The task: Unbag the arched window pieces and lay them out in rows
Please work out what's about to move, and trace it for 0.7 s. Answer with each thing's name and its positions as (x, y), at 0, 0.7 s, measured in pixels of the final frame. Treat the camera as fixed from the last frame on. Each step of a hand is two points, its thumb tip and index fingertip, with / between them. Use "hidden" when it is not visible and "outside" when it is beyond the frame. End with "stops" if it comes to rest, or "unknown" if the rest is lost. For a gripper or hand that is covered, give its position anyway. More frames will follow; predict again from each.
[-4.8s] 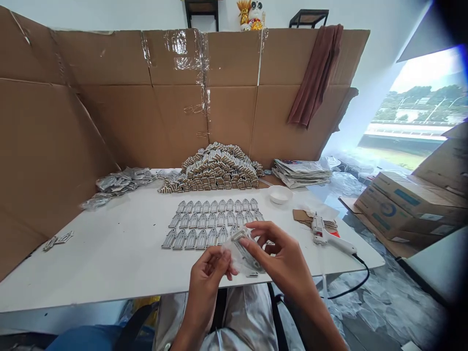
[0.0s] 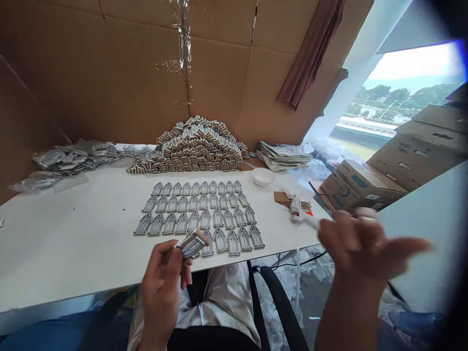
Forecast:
small stack of arched window pieces: (192, 245) (206, 252)
left hand: (178, 248)/(178, 247) (193, 256)/(198, 251)
right hand: (367, 225)/(306, 219) (208, 261)/(197, 242)

